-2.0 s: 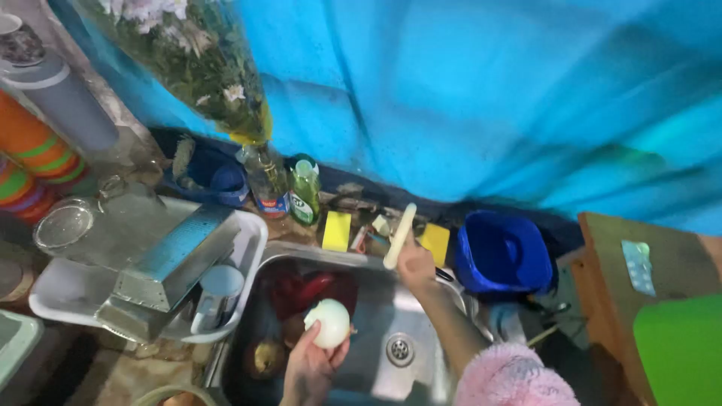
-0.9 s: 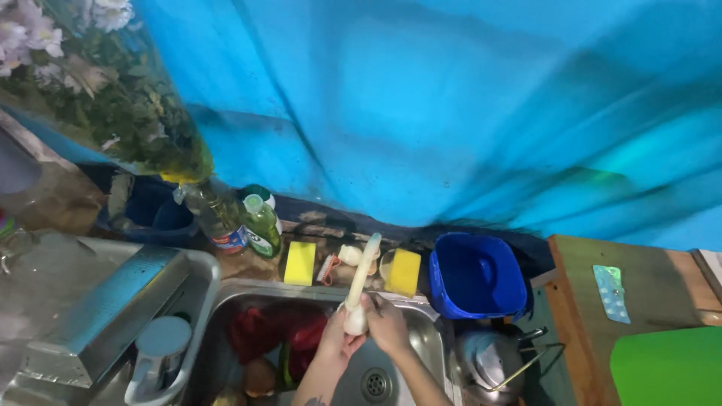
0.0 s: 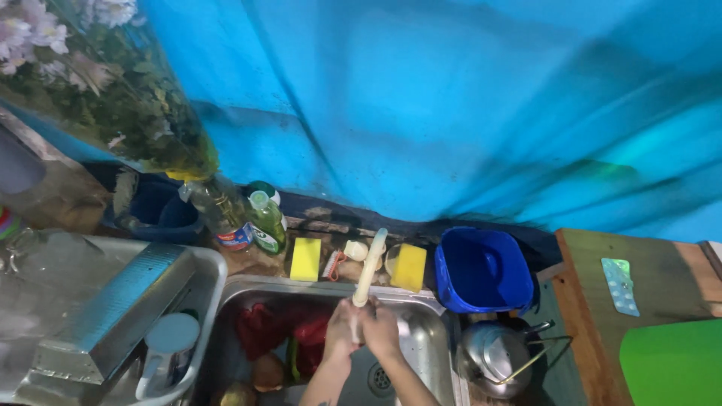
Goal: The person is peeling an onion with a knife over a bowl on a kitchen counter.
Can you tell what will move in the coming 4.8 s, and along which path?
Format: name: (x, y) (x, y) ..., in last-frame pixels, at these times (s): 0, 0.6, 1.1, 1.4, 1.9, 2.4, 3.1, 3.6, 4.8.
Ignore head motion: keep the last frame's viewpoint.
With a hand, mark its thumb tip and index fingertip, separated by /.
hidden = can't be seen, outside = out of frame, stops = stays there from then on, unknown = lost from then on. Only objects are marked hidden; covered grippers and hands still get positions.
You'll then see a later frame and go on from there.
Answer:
peeled white onion: (357, 327) (348, 327) (358, 321) (355, 321) (346, 318) (353, 321) (352, 315) (345, 310) (336, 327)
left hand: (343, 303)/(356, 301) (339, 309)/(342, 302) (348, 304)/(350, 300) (342, 304)/(355, 304) (332, 302)/(345, 303) (338, 305)/(345, 301) (329, 306)/(340, 294) (326, 312)/(329, 300) (321, 319)/(343, 322)
right hand: (357, 304)/(365, 300) (351, 304)/(348, 308) (366, 305)/(364, 314) (361, 309)/(369, 298) (362, 309)/(364, 308) (356, 302)/(355, 310) (370, 301)/(365, 305) stops

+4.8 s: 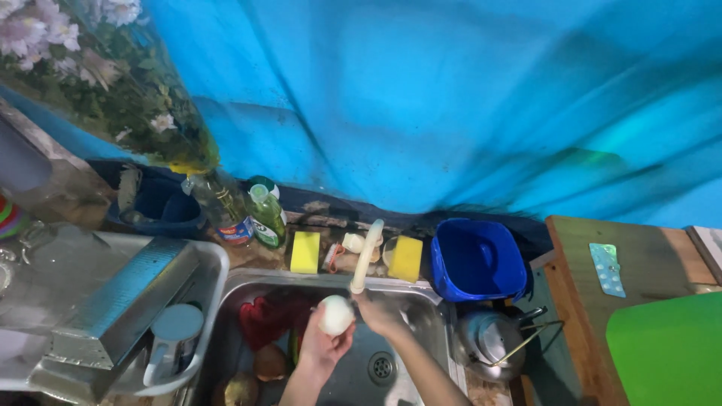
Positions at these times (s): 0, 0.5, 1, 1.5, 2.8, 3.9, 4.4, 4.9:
peeled white onion: (335, 315) (338, 307) (341, 300) (340, 302) (321, 346) (299, 381) (307, 340) (350, 298)
black-handled knife: hidden hidden (374, 302) (374, 305) (350, 353) outside (373, 345) (373, 322)
left hand: (320, 307)/(341, 310) (323, 303)/(330, 295) (327, 296)/(330, 290) (325, 298)/(329, 295) (301, 335)/(317, 324) (279, 367)/(305, 362) (288, 324)/(323, 319) (364, 306)/(347, 277)
right hand: (354, 291)/(360, 294) (351, 292)/(355, 296) (357, 298)/(358, 295) (355, 295)/(354, 301) (322, 351)/(343, 355) outside (365, 352)/(375, 352) (374, 282)/(362, 294)

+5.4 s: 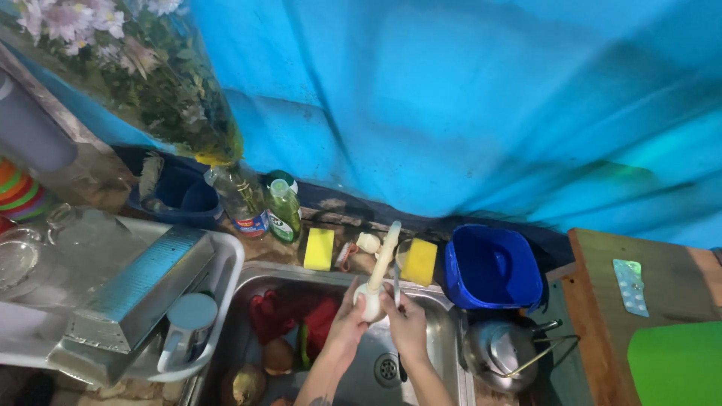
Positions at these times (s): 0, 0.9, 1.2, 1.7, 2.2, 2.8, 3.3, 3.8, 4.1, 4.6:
peeled white onion: (368, 302) (341, 330) (319, 376) outside outside outside stops
black-handled knife: (397, 300) (396, 356) (370, 355) (340, 383) hidden hidden outside outside outside outside
left hand: (361, 295)/(356, 281) (358, 339)/(344, 306) (339, 398)/(319, 359) outside outside (298, 385)/(295, 372) outside/(275, 392) outside outside outside
right hand: (386, 295)/(385, 286) (378, 315)/(368, 315) (368, 370)/(371, 366) (344, 400)/(353, 379) (383, 290)/(377, 275) (363, 278)/(367, 257) outside/(394, 401) outside outside outside

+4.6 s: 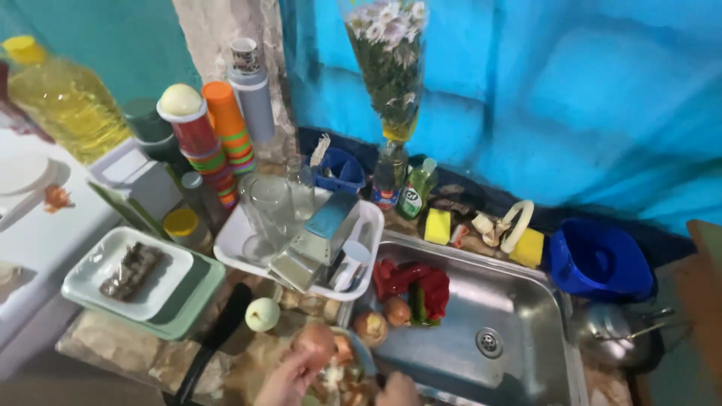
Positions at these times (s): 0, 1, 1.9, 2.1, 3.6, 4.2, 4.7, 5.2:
black-handled knife: (368, 363) (372, 337) (346, 338) (343, 336) (325, 374) (316, 400) (343, 383) (363, 359)
brown-skinned onion: (315, 343) (312, 340) (332, 362) (329, 360) (327, 381) (322, 395) (321, 380) (286, 368)
left hand: (305, 349)/(310, 333) (292, 332)/(316, 328) (346, 383)/(308, 328) (343, 383)/(306, 328) outside/(337, 389) outside/(342, 389) outside/(343, 371) (315, 383)/(295, 341)
right hand: (366, 378)/(377, 359) (367, 358)/(367, 360) (323, 385)/(357, 344) (324, 385)/(357, 346) (324, 398)/(341, 386) outside/(354, 398) (339, 395)/(361, 388) (368, 372)/(377, 359)

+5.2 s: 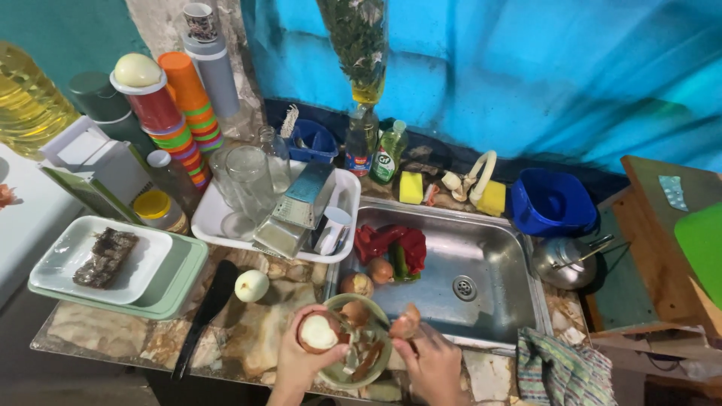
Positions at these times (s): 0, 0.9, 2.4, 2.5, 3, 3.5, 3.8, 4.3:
black-handled knife: (389, 328) (367, 316) (356, 376) (370, 368) (357, 341) (346, 324) (351, 334) (354, 362)
brown-skinned onion: (318, 332) (343, 338) (333, 325) (318, 319) (309, 319) (337, 341) (343, 336) (332, 329)
left hand: (344, 349)/(323, 311) (327, 328)/(341, 315) (309, 309)/(335, 315) (296, 306)/(327, 313) (279, 310)/(301, 297) (313, 314)/(336, 311) (325, 308)/(348, 309) (320, 308)/(341, 314)
right hand: (394, 340)/(403, 328) (358, 350)/(379, 338) (360, 387)/(378, 359) (365, 384)/(373, 353) (365, 357)/(381, 353) (340, 363)/(372, 339) (345, 362)/(375, 340) (356, 378)/(374, 346)

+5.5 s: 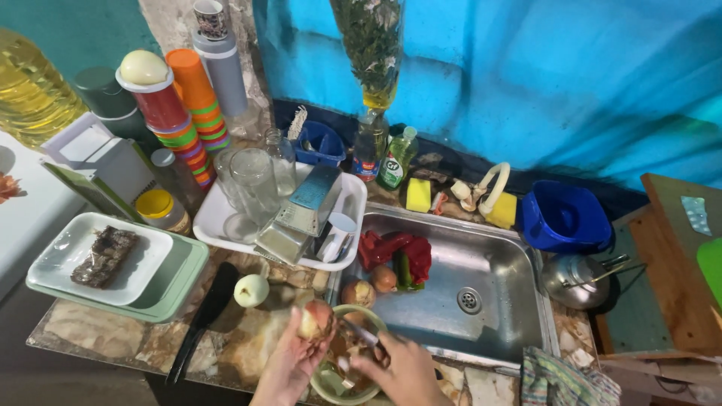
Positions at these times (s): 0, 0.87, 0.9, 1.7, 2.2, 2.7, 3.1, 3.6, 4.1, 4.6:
black-handled knife: (365, 337) (387, 316) (387, 316) (359, 322) (357, 338) (358, 325) (355, 330) (346, 327) (339, 323) (367, 347)
brown-skinned onion: (316, 321) (347, 341) (347, 341) (346, 348) (349, 355) (355, 349) (356, 347) (352, 341) (346, 334) (341, 335)
left hand: (294, 313)/(319, 317) (357, 359)/(341, 317) (357, 360)/(341, 317) (324, 330)/(349, 323) (329, 331)/(351, 328) (365, 361)/(359, 321) (369, 360)/(366, 328) (361, 339)/(358, 322) (351, 325)/(350, 320) (342, 324)/(342, 325)
right hand: (353, 363)/(375, 342) (365, 343)/(369, 327) (366, 344)/(370, 328) (363, 346)/(369, 318) (354, 368)/(382, 357) (359, 362)/(374, 322) (360, 365)/(374, 321) (348, 365)/(370, 325) (352, 358)/(376, 335) (349, 362)/(369, 357)

